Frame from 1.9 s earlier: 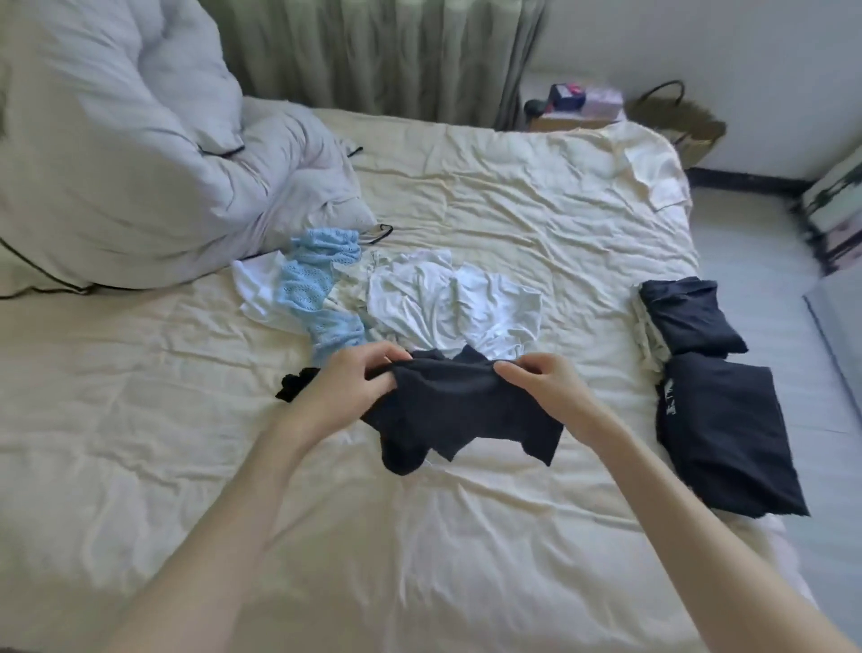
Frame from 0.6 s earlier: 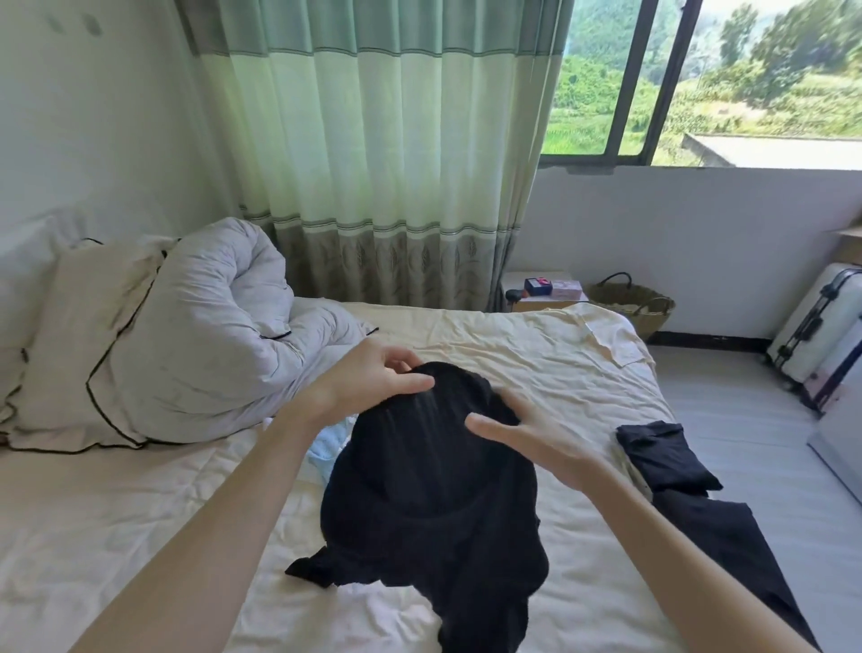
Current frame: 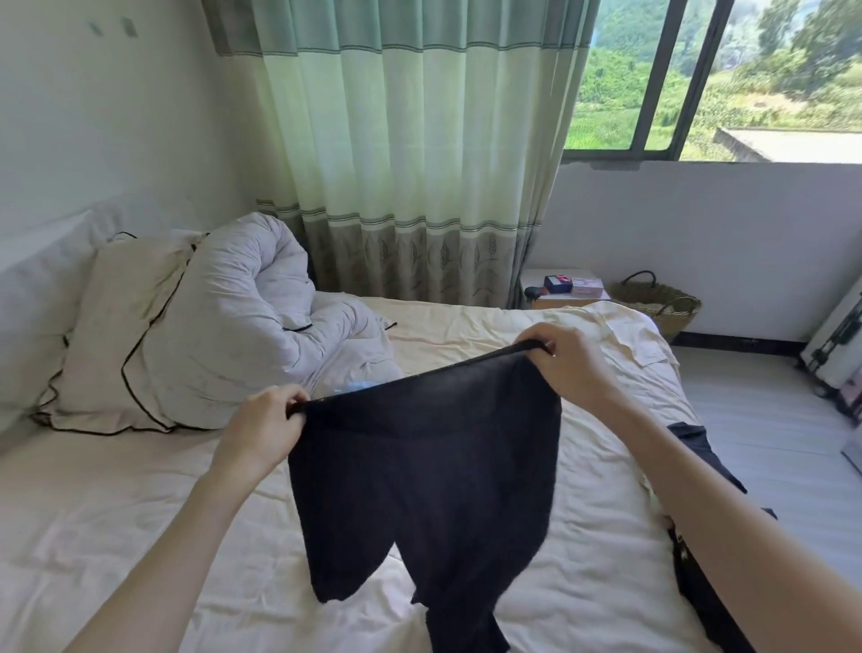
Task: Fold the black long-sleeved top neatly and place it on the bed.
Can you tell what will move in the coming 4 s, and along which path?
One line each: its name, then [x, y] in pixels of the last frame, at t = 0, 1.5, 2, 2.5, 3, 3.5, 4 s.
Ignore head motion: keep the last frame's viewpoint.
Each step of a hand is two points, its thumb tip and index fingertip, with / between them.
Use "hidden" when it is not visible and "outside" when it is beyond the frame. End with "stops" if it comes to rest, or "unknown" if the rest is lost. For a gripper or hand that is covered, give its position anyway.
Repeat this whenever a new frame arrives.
black long-sleeved top: [431, 478] outside outside outside outside [93, 573] [161, 580]
left hand: [296, 413]/[308, 407] outside unknown
right hand: [534, 349]/[511, 345] outside outside [250, 569]/[256, 559] [102, 472]/[137, 467] [174, 405]/[197, 407] [219, 445]/[233, 453]

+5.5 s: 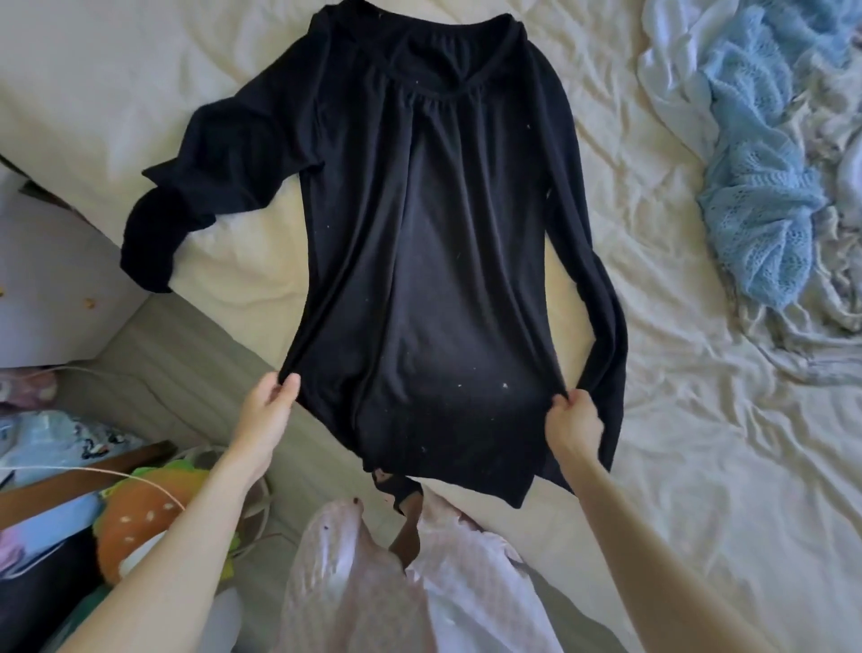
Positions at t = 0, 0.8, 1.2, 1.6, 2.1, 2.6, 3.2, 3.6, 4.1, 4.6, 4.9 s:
black long-sleeved top: [424, 263] [428, 270] [426, 279] [426, 285] [437, 282] [438, 264] [445, 240] [456, 234] [440, 214] [438, 222] [435, 225]
left hand: [297, 373]/[296, 370] [276, 445]/[275, 444] [259, 444]/[263, 434] [252, 479]/[252, 467] [355, 436]/[351, 401] [493, 287]/[491, 245] [529, 261]/[532, 231] [312, 180]/[314, 159] [117, 71]/[123, 74] [115, 224]/[100, 190] [115, 235]/[121, 239]
right hand: [563, 397]/[558, 404] [574, 449]/[570, 455] [586, 454]/[581, 474] [611, 475]/[599, 478] [629, 418]/[619, 414] [564, 163]/[566, 198] [631, 124]/[641, 111] [496, 205]/[504, 167] [323, 187]/[335, 147] [311, 225]/[324, 186] [324, 238]/[338, 197]

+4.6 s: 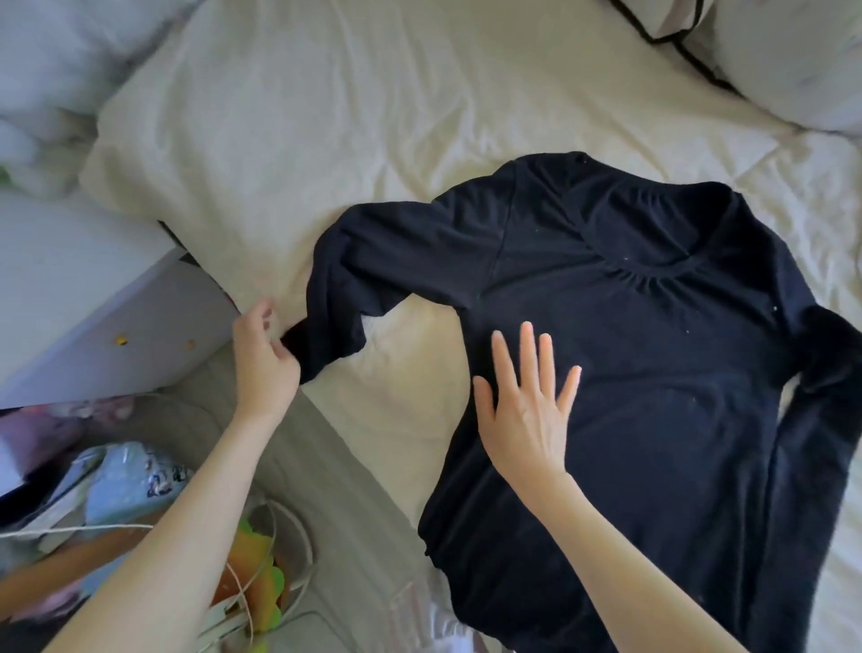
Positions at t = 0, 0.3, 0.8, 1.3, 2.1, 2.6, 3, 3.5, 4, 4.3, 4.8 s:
black long-sleeved top: [626, 411] [624, 416] [631, 444] [607, 423] [594, 416] [611, 431] [616, 408] [623, 401] [635, 388] [625, 395] [625, 394]
left hand: [278, 339]/[270, 299] [279, 355]/[279, 353] [595, 474]/[582, 426] [561, 453]/[533, 426] [553, 457]/[551, 443] [469, 388]/[467, 366] [483, 312]/[492, 312] [480, 314]/[487, 334] [525, 284]/[532, 300] [530, 320]/[531, 311] [498, 330]/[491, 324]
right hand: [482, 382]/[502, 340] [487, 390]/[507, 346] [665, 484]/[622, 475] [613, 481]/[611, 475] [752, 595]/[754, 584] [685, 400]/[677, 385] [504, 223]/[515, 237] [594, 253]/[589, 254] [547, 187]/[531, 178] [517, 214]/[546, 222] [598, 235]/[591, 239]

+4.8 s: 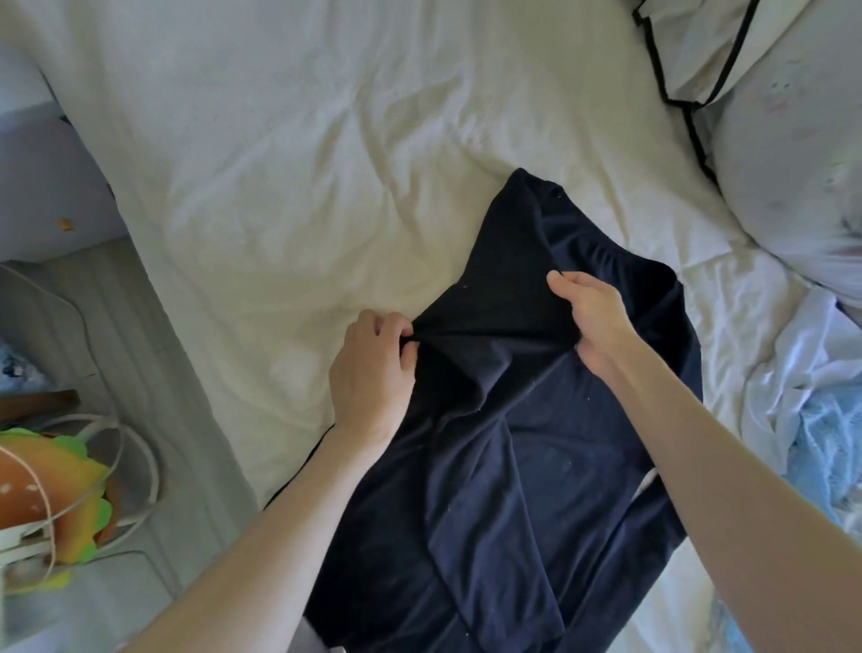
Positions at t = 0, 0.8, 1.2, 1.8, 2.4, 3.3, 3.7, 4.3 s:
black long-sleeved top: [512, 438] [492, 437] [497, 440] [507, 449] [491, 445] [502, 467] [540, 531] [505, 502]
left hand: [408, 341]/[403, 332] [370, 319]/[357, 302] [441, 382]/[426, 367] [436, 368]/[432, 367] [476, 531]/[470, 546] [510, 631]/[522, 600] outside [402, 547]/[422, 542]
right hand: [542, 278]/[534, 279] [511, 229]/[507, 222] [510, 411]/[506, 409] [564, 433]/[556, 444] [544, 569]/[552, 599] [585, 652]/outside outside [575, 618]/[560, 603]

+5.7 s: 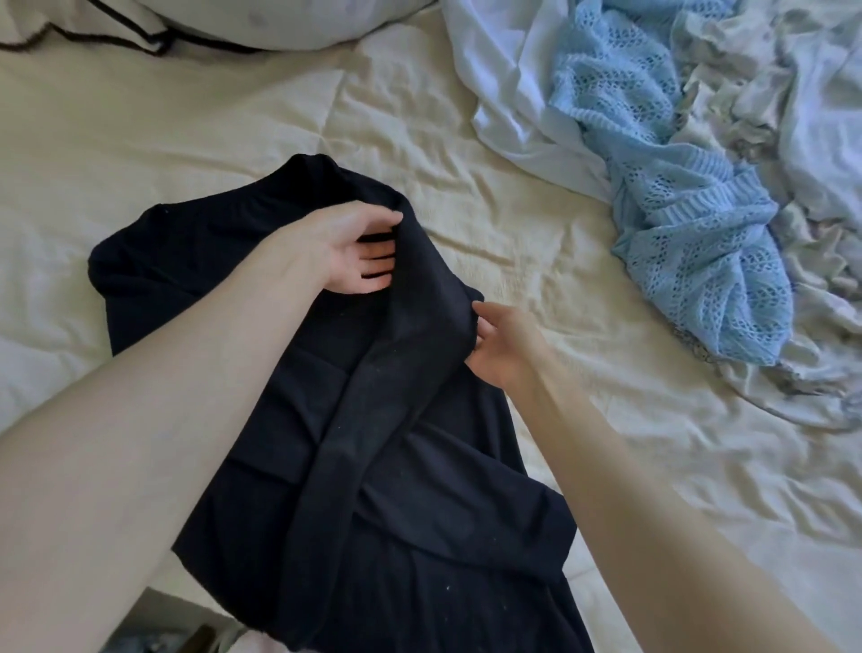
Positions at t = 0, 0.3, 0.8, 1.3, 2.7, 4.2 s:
black long-sleeved top: [343, 417] [337, 411] [342, 404] [326, 422] [305, 439] [332, 440]
left hand: [401, 222]/[405, 231] [372, 147]/[374, 153] [380, 215]/[361, 201] [365, 292]/[363, 301] [289, 548]/[290, 556] outside/[408, 598]
right hand: [461, 312]/[455, 305] [468, 307]/[460, 298] [451, 304]/[445, 312] [402, 379]/[404, 388] [329, 539]/[331, 527] [552, 529]/[561, 549]

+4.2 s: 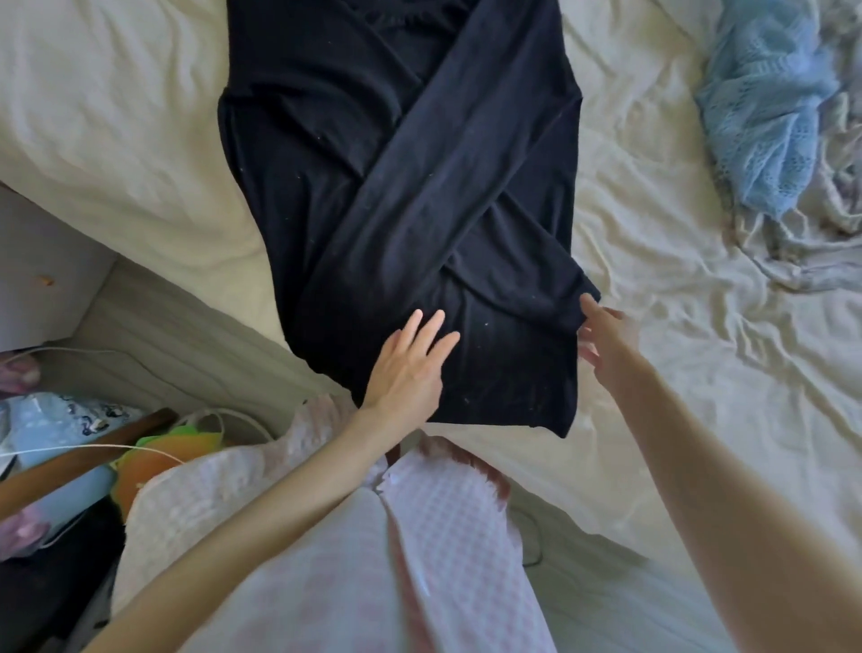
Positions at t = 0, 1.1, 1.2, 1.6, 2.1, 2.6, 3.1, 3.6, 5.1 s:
black long-sleeved top: [411, 189] [422, 204] [417, 211] [412, 219] [413, 223] [413, 227] [441, 298] [471, 364] [421, 122]
left hand: [433, 364]/[451, 324] [297, 347]/[274, 326] [290, 339]/[269, 316] [299, 344]/[299, 343] [314, 392]/[299, 373] [248, 429]/[249, 412] [279, 519]/[283, 504] [288, 584]/[281, 566] [240, 92]/[229, 60]
right hand: [580, 298]/[582, 313] [580, 356]/[577, 368] [569, 359]/[568, 384] [581, 383]/[573, 398] [596, 377]/[593, 409] [581, 415]/[577, 417] [637, 477]/[635, 476] [696, 498]/[690, 492] [587, 73]/[574, 68]

